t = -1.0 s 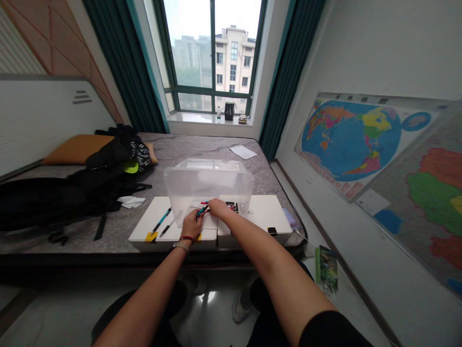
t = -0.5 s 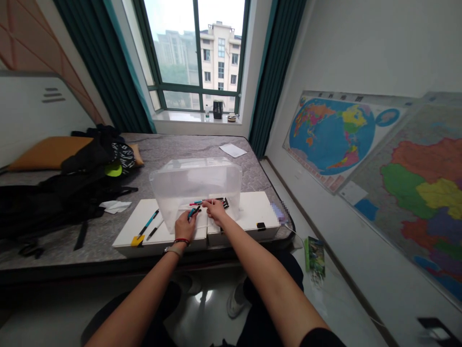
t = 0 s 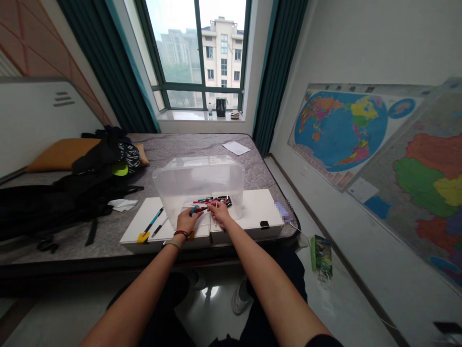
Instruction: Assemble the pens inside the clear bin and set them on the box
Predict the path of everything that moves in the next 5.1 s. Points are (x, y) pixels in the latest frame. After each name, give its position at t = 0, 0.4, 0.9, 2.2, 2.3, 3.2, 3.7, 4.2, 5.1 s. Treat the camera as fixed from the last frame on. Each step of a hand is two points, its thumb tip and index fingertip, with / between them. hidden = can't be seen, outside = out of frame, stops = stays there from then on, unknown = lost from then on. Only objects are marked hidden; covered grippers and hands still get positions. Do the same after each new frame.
right hand: (207, 204)/(209, 205) (205, 207)/(206, 210) (204, 207)/(205, 209) (219, 198)/(209, 203) (223, 197)/(213, 201) (223, 196)/(217, 205) (214, 200)/(207, 206) (214, 199)/(207, 206) (203, 204)/(199, 212)

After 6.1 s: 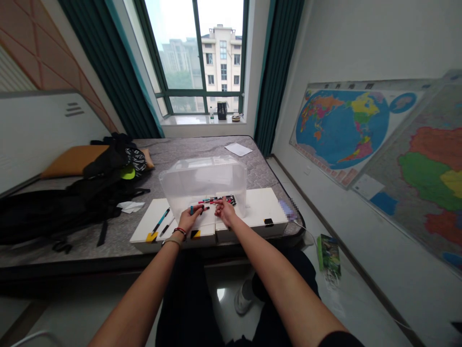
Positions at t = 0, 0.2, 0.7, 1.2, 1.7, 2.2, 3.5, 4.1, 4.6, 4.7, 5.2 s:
right hand: (225, 195)/(216, 202) (229, 191)/(226, 199) (224, 209)/(222, 208) (223, 197)/(219, 195) (223, 196)/(220, 196) (219, 198)/(218, 198) (211, 208)/(212, 207) (210, 211)/(211, 209) (211, 208)/(210, 211) (211, 208)/(210, 212) (207, 207)/(207, 212)

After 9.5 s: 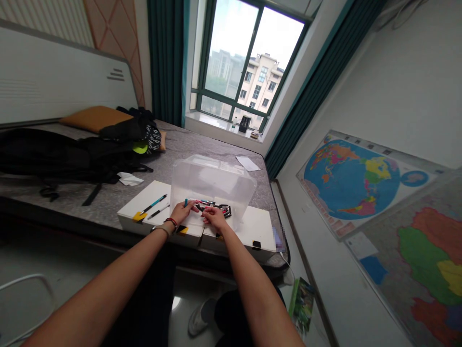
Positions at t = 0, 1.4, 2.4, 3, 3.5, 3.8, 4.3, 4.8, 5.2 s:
teal and black pen: (191, 204) (196, 208) (201, 207) (200, 206) (201, 207) (204, 209) stops
left hand: (196, 202)/(197, 208) (193, 200)/(196, 204) (196, 203)/(198, 207) (195, 201)/(197, 203) (196, 202)/(198, 203) (201, 209)/(200, 215) (203, 214)/(200, 211) stops
right hand: (201, 213)/(204, 212) (213, 208)/(216, 207) (214, 209)/(217, 207) (215, 208)/(218, 208) (214, 209)/(217, 208) (215, 207)/(217, 206) (211, 210)/(212, 208) (208, 208)/(210, 211) (210, 205)/(208, 215)

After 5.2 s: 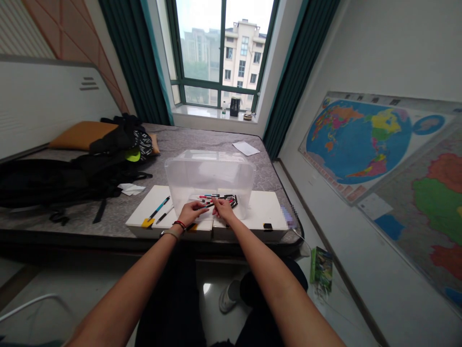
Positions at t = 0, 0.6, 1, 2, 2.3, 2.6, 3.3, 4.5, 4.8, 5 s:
left hand: (208, 209)/(205, 208) (209, 209)/(205, 207) (206, 204)/(206, 204) (196, 197)/(202, 203) (196, 197)/(202, 203) (197, 197)/(202, 203) (198, 198)/(201, 203) (201, 200)/(202, 201) (200, 201)/(202, 201) (196, 198)/(200, 201)
right hand: (212, 198)/(213, 209) (213, 199)/(214, 207) (216, 199)/(216, 201) (217, 200)/(219, 199) (217, 199)/(217, 201) (218, 197)/(217, 202) (217, 197)/(217, 203) (215, 199)/(215, 203) (213, 199)/(212, 200) (219, 190)/(218, 191)

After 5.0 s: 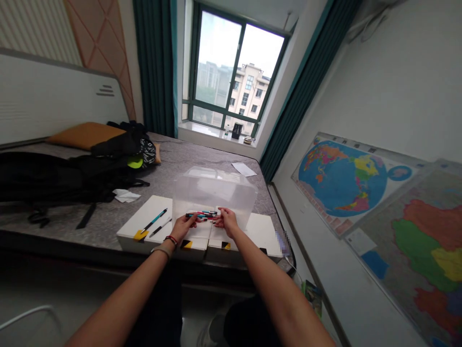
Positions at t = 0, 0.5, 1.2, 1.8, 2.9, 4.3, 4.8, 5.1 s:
teal and black pen: (200, 218) (191, 224) stops
left hand: (198, 214)/(200, 217) (191, 212)/(192, 222) stops
right hand: (220, 208)/(218, 209) (223, 220)/(223, 215) (224, 222)/(223, 223) (217, 216)/(216, 216) (224, 216)/(222, 216) (230, 213)/(227, 213) (211, 218)/(214, 218) (220, 212)/(221, 209)

